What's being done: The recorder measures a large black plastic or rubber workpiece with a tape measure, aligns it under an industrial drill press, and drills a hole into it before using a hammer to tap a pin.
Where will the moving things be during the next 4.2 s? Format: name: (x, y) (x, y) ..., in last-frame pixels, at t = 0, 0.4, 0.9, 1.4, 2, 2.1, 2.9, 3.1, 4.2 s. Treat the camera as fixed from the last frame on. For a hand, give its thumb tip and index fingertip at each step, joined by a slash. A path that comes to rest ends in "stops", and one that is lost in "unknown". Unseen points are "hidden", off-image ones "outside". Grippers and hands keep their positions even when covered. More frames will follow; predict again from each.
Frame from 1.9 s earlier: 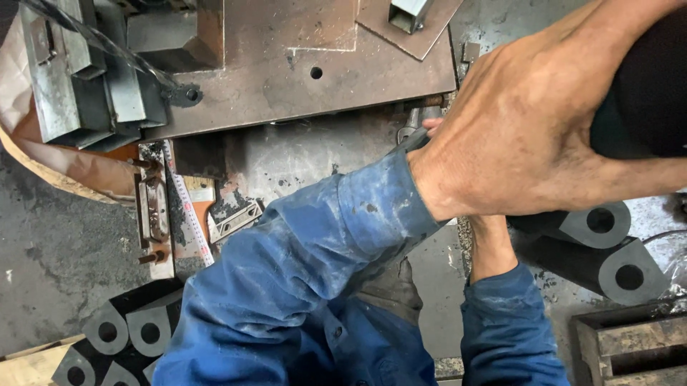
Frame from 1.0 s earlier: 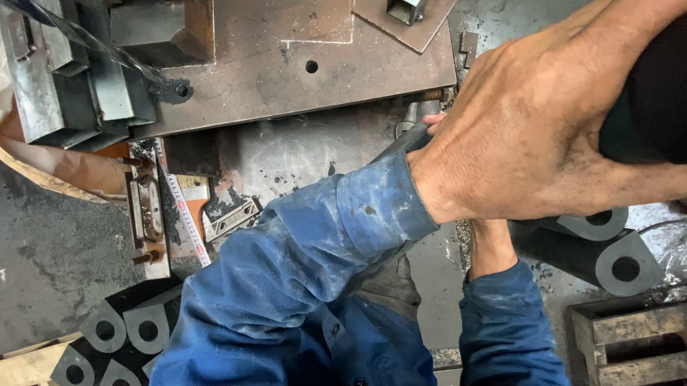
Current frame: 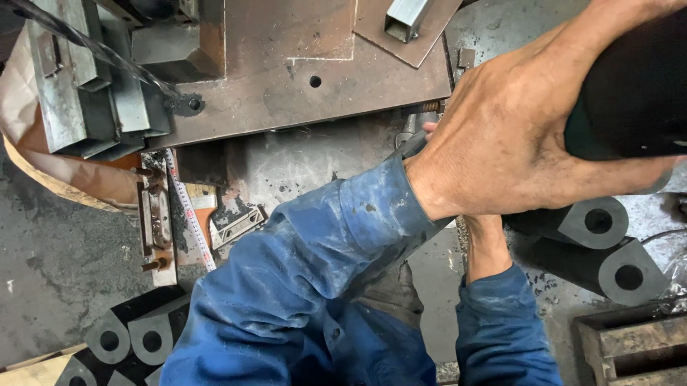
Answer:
green and black die grinder: (627, 102) (633, 105) (643, 108) (608, 182) (317, 323) (306, 326) (279, 349) (296, 350) (294, 366)
black rubber block with drilled holes: (397, 252) (398, 250) (399, 252) (367, 301) (308, 329) (316, 318) (272, 263) (269, 267) (265, 276)
left hand: (617, 174)/(651, 14) (622, 176)/(660, 28) (630, 181)/(675, 37) (631, 255)/(627, 58) (358, 368)/(285, 296) (347, 369)/(271, 301) outside/(242, 325) outside/(257, 319) outside/(258, 346)
right hand: (429, 230)/(418, 206) (443, 213)/(430, 186) (472, 148)/(452, 118) (443, 216)/(403, 172) (325, 265)/(310, 231) (323, 267)/(311, 238) (296, 268)/(292, 245) (296, 270)/(292, 248) (296, 275)/(288, 239)

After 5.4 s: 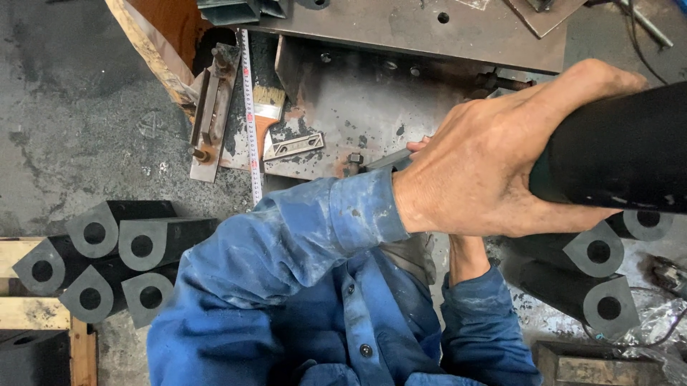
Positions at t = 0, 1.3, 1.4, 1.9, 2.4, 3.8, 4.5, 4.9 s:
green and black die grinder: (599, 152) outside outside (610, 164) (584, 135) (575, 140) stops
black rubber block with drilled holes: (391, 162) (557, 132) (557, 132) (482, 195) (451, 218) (472, 197) (529, 172) (529, 172)
white measuring tape strip: (251, 118) (251, 118) (251, 118) (251, 118) (251, 118) (251, 127) (245, 145) (528, 87)
left hand: (598, 218)/(614, 109) outside (654, 162)/(674, 82) (425, 190)/(424, 172) (386, 199)/(390, 200) (262, 198)/(258, 202) (420, 225)/(422, 220) (585, 179)/(582, 173)
right hand: (466, 161)/(442, 124) outside outside (587, 176)/(596, 189) (550, 156)/(589, 152) (564, 169)/(556, 185) (475, 248)/(475, 218) (568, 220)/(571, 214)

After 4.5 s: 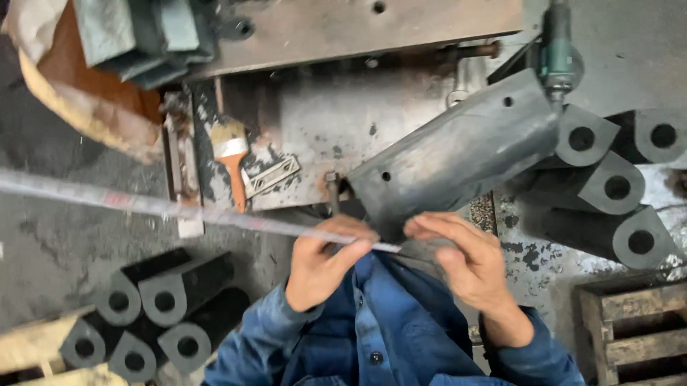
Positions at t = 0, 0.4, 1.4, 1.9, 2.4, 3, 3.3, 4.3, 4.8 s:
white measuring tape strip: (182, 211) (552, 6) outside outside outside outside outside outside (350, 27)
left hand: (366, 244)/(366, 238) (522, 152)/(522, 143) (494, 64)/(491, 65) (492, 65)/(490, 67) (495, 62)/(492, 64) (497, 60)/(494, 63) (496, 61)/(494, 64) (504, 50)/(503, 51) (373, 139)/(372, 135)
right hand: (424, 253)/(417, 223) (525, 190)/(528, 182) (547, 133)/(552, 137) (546, 134)/(551, 139) (551, 133)/(559, 137) (554, 131)/(564, 134) (552, 133)/(560, 136) (549, 136)/(555, 139) (432, 210)/(436, 211)

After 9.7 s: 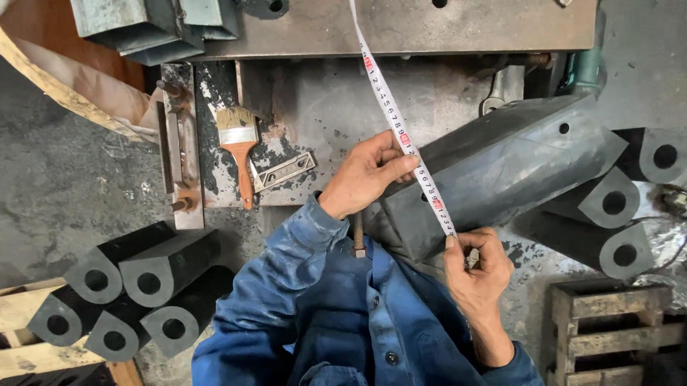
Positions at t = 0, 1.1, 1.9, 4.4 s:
black rubber block with drilled holes: (499, 174) (499, 174) (522, 166) (490, 163)
white measuring tape strip: (386, 103) (395, 84) (101, 306) (202, 60)
steel jig plate with handle and two pins: (181, 148) (181, 148) (181, 148) (173, 127)
left hand: (413, 162)/(416, 154) (411, 156)/(413, 148) (223, 289)/(219, 284) (208, 112)/(179, 94)
right hand: (452, 237)/(460, 242) (477, 247)/(481, 243) (430, 232)/(443, 207) (580, 157)/(560, 134)

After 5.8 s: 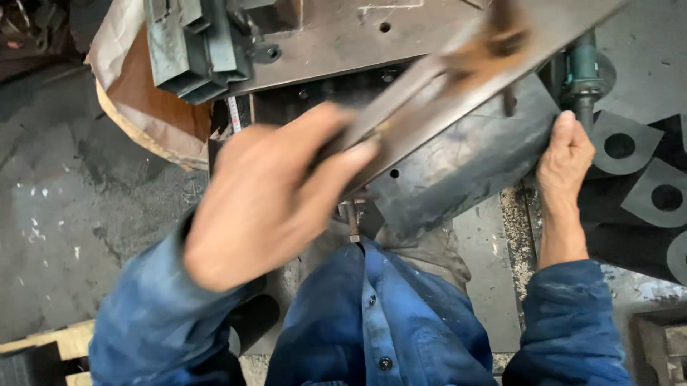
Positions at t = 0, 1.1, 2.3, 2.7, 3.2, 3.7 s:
black rubber block with drilled holes: (467, 161) (450, 161) (442, 168) (441, 166) (445, 171) (433, 182)
steel jig plate with handle and two pins: (429, 102) (454, 44) (505, 71) (496, 79) (484, 98) (485, 107)
left hand: (357, 149)/(352, 146) (442, 45)/(416, 40) (465, 105)/(460, 72) (451, 108)/(454, 73) (437, 116)/(448, 77) (476, 120)/(449, 92)
right hand: (567, 114)/(553, 139) (555, 118)/(544, 144) (538, 115)/(529, 127) (536, 112)/(529, 125) (539, 114)/(530, 129) (539, 143)/(533, 154)

